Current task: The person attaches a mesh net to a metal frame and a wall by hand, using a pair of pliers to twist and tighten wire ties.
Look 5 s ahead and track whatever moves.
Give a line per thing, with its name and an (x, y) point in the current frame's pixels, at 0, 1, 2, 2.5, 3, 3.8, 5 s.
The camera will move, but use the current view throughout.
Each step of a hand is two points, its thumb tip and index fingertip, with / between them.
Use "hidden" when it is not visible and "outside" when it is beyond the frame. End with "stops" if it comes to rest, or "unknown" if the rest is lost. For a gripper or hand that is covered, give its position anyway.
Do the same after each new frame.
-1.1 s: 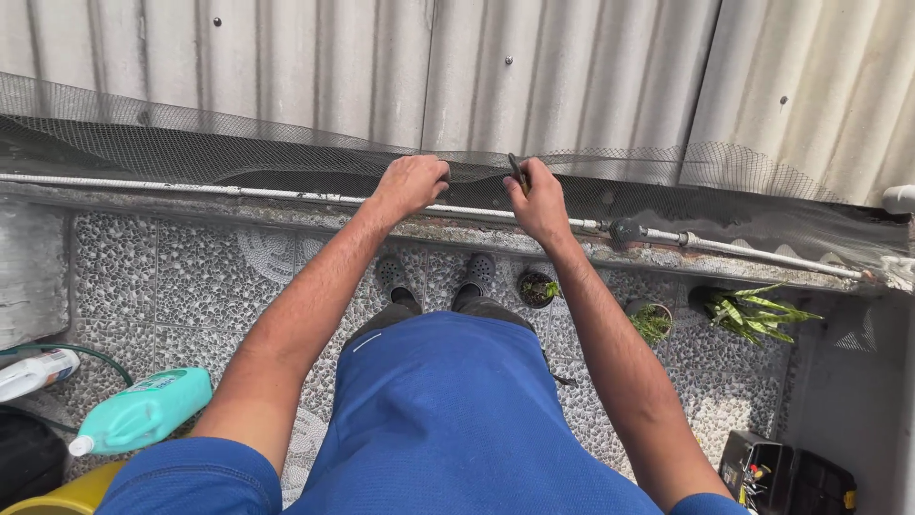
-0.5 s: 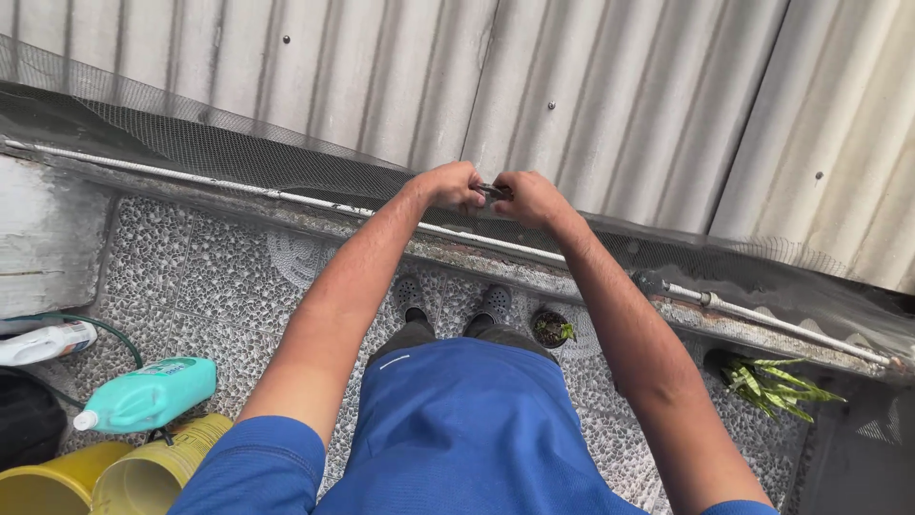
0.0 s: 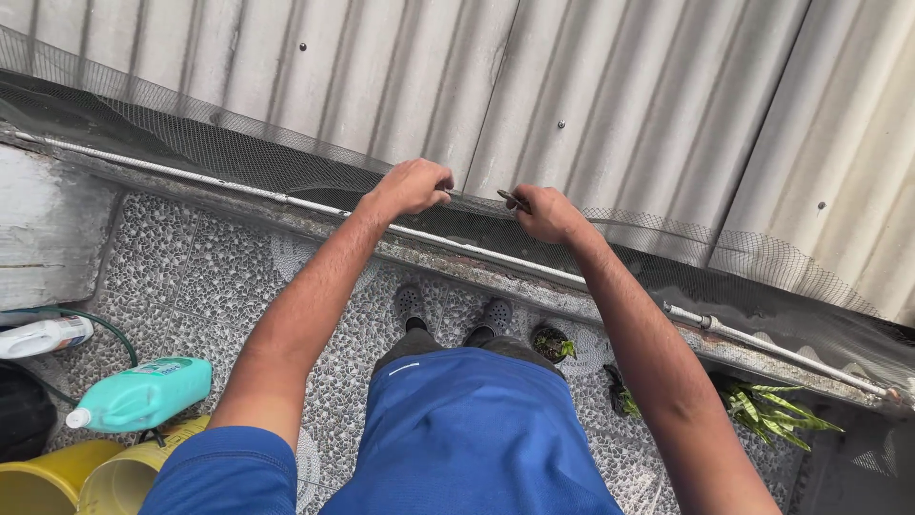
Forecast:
small dark pliers: (515, 200) (469, 196) (438, 201) (451, 177) (321, 138) (288, 140) (284, 142)
long grey mesh net: (465, 219) (422, 215) (392, 221) (351, 187) (282, 159) (245, 145) (214, 134)
left hand: (448, 199)/(447, 190) (423, 199)/(423, 197) (422, 210)/(422, 209) (291, 210)/(284, 173) (261, 165)/(266, 160) (261, 141)/(250, 138) (204, 100)/(193, 104)
right hand: (516, 214)/(513, 207) (464, 209)/(464, 204) (440, 215)/(436, 219) (445, 190)/(448, 196) (311, 156)/(319, 144) (283, 153)/(295, 153) (274, 155)/(285, 154)

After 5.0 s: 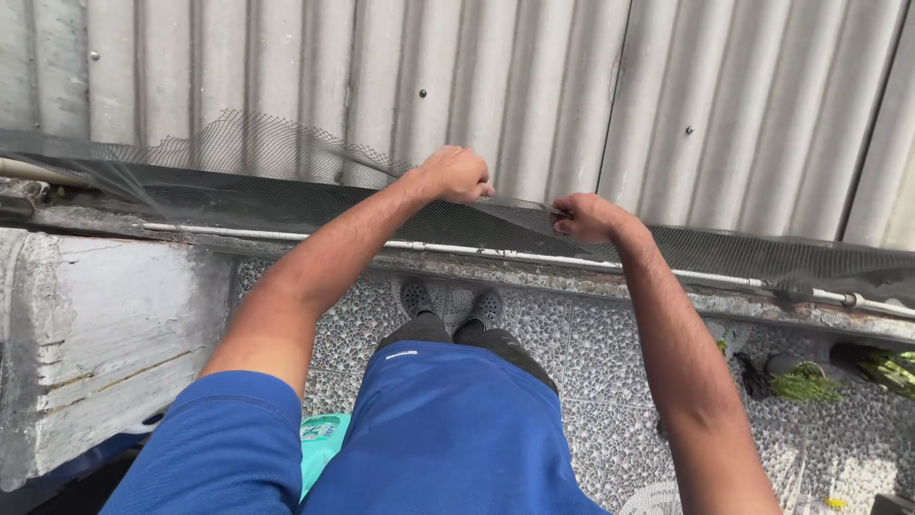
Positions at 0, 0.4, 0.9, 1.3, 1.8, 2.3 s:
small dark pliers: (559, 215) (555, 204) (537, 198) (457, 169) (451, 170) (418, 185)
long grey mesh net: (493, 219) (476, 213) (429, 211) (381, 187) (379, 191) (303, 185)
left hand: (497, 191)/(476, 194) (439, 190)/(421, 189) (455, 171)/(429, 181) (462, 164)/(435, 175) (445, 168)/(428, 160) (230, 119)/(239, 108)
right hand: (555, 229)/(556, 226) (554, 223)/(558, 218) (542, 224)/(539, 203) (449, 185)/(454, 168) (451, 185)/(449, 165) (409, 190)/(410, 178)

